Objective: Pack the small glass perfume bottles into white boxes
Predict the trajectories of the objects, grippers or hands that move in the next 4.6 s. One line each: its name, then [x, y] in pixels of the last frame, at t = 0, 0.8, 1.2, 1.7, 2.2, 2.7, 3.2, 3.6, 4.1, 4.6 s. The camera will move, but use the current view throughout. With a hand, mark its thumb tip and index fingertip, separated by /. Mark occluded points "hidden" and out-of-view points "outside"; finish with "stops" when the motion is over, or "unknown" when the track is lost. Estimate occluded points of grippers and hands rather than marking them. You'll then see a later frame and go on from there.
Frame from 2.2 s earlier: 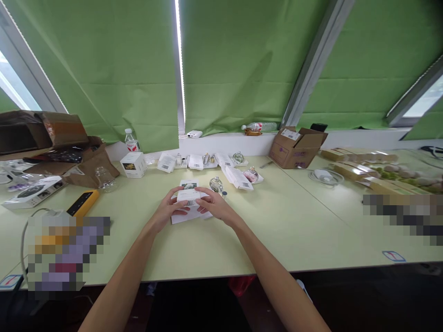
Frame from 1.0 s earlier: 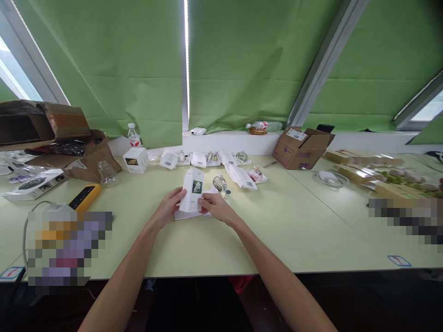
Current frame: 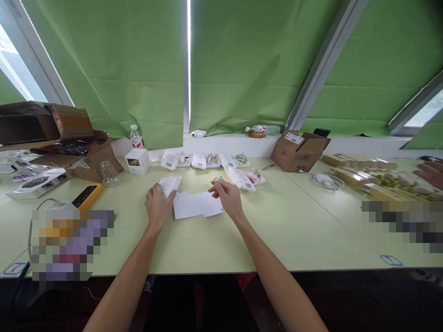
white printed perfume box: [168, 187] [157, 193] stops
white folding cardboard insert: [197, 205] [197, 203] [196, 203] [197, 192] [194, 183] [189, 183] [189, 184] [190, 185] [191, 185] [196, 187]
left hand: [175, 192]/[160, 184] [170, 191]/[167, 184] [172, 191]/[170, 185] [174, 188]/[166, 181] [178, 188]/[179, 184] [190, 196]/[191, 192] [189, 196]/[188, 193] [190, 196]/[189, 195] [191, 197]/[191, 193] [193, 201]/[192, 199]
right hand: [217, 183]/[211, 185] [219, 196]/[223, 202] [219, 198]/[219, 202] [220, 186]/[217, 189] [218, 185]/[217, 186] [210, 190]/[210, 188] [206, 195]/[208, 199] stops

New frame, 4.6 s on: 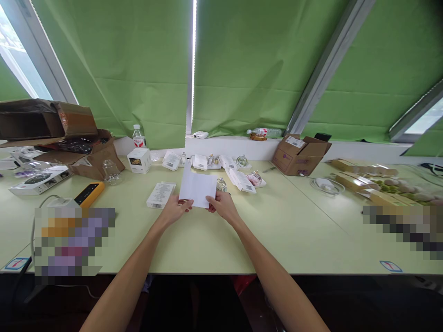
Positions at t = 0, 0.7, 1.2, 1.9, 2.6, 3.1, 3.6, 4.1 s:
left hand: [195, 202]/[194, 200] [195, 204]/[198, 200] [194, 202]/[196, 202] [192, 201]/[191, 194] [193, 201]/[193, 190] [191, 200]/[191, 193] [191, 199]/[190, 196] [191, 200]/[190, 199]

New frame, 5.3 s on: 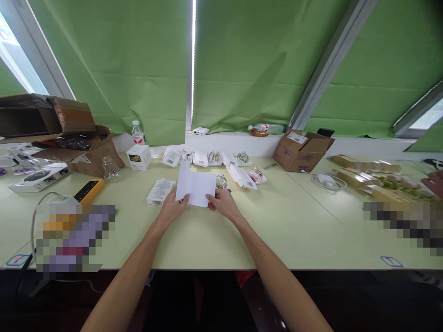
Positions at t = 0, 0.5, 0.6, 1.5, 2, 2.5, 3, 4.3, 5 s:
left hand: [190, 196]/[189, 197] [189, 196]/[189, 184] [188, 197]/[190, 181] [195, 199]/[192, 181] [196, 199]/[192, 182] [201, 205]/[193, 182] [200, 207]/[192, 181] [194, 195]/[195, 191] [195, 196]/[195, 191]
right hand: [207, 197]/[209, 202] [207, 197]/[208, 203] [207, 196]/[208, 203] [207, 189]/[207, 201] [212, 183]/[205, 202] [207, 187]/[206, 202] [205, 189]/[206, 203] [203, 200]/[208, 204] [203, 201]/[211, 206]

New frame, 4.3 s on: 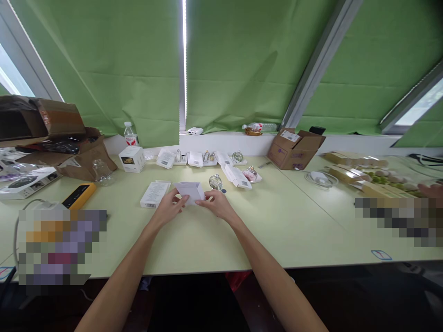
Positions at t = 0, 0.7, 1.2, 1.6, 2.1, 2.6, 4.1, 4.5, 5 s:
white printed perfume box: [155, 194] [155, 194] [155, 194] [155, 194] [155, 193] [154, 193] [163, 184] [159, 183] [161, 186]
left hand: [188, 196]/[189, 192] [189, 198]/[189, 193] [189, 199]/[190, 193] [187, 200]/[190, 193] [168, 189]/[168, 183] [166, 195]/[152, 187] [155, 182]/[161, 180] [149, 179]/[158, 175] [156, 182]/[163, 181]

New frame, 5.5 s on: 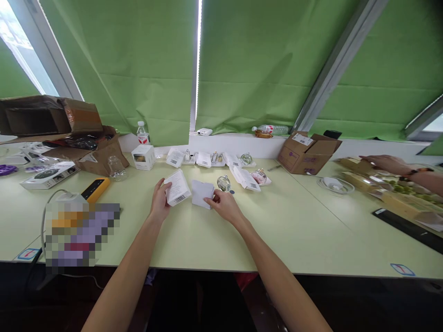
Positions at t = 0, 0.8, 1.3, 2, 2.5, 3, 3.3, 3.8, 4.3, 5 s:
white printed perfume box: [177, 187] [179, 191] [180, 191] [182, 191] [181, 190] [177, 188] [176, 185] [180, 185] [184, 182] [188, 182]
white folding cardboard insert: [202, 194] [202, 194] [202, 194] [203, 191] [204, 191] [205, 189] [206, 187] [209, 183] stops
left hand: [172, 184]/[166, 179] [175, 186]/[171, 181] [175, 186]/[172, 183] [177, 186]/[173, 183] [176, 186]/[170, 183] [175, 185]/[160, 183] [176, 185]/[159, 181] [184, 188]/[169, 176] [187, 192]/[177, 177] [188, 196]/[185, 182]
right hand: [207, 200]/[211, 201] [207, 200]/[210, 201] [207, 200]/[212, 203] [207, 199]/[214, 204] [208, 198]/[214, 202] [210, 196]/[214, 200] [211, 194]/[214, 197] [212, 190]/[215, 194] [213, 188]/[216, 192] [212, 189]/[213, 183]

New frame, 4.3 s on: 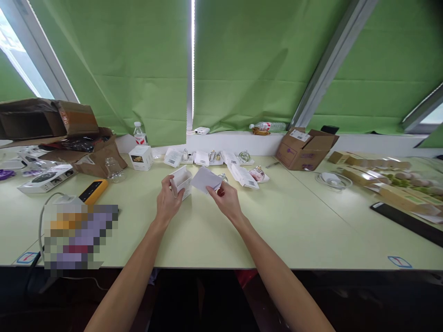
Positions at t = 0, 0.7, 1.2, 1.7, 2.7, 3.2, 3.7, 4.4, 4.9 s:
white folding cardboard insert: [206, 181] [205, 182] [205, 184] [204, 186] [207, 184] [205, 188] stops
left hand: [185, 191]/[174, 177] [186, 195]/[182, 181] [186, 195]/[184, 182] [186, 195]/[185, 184] [188, 195]/[182, 187] [187, 195]/[182, 186] [188, 195]/[183, 186] [187, 197]/[184, 186] [189, 196]/[187, 185]
right hand: [210, 187]/[213, 191] [209, 188]/[210, 182] [210, 189]/[209, 181] [211, 190]/[208, 180] [212, 188]/[210, 181] [213, 191]/[208, 182] stops

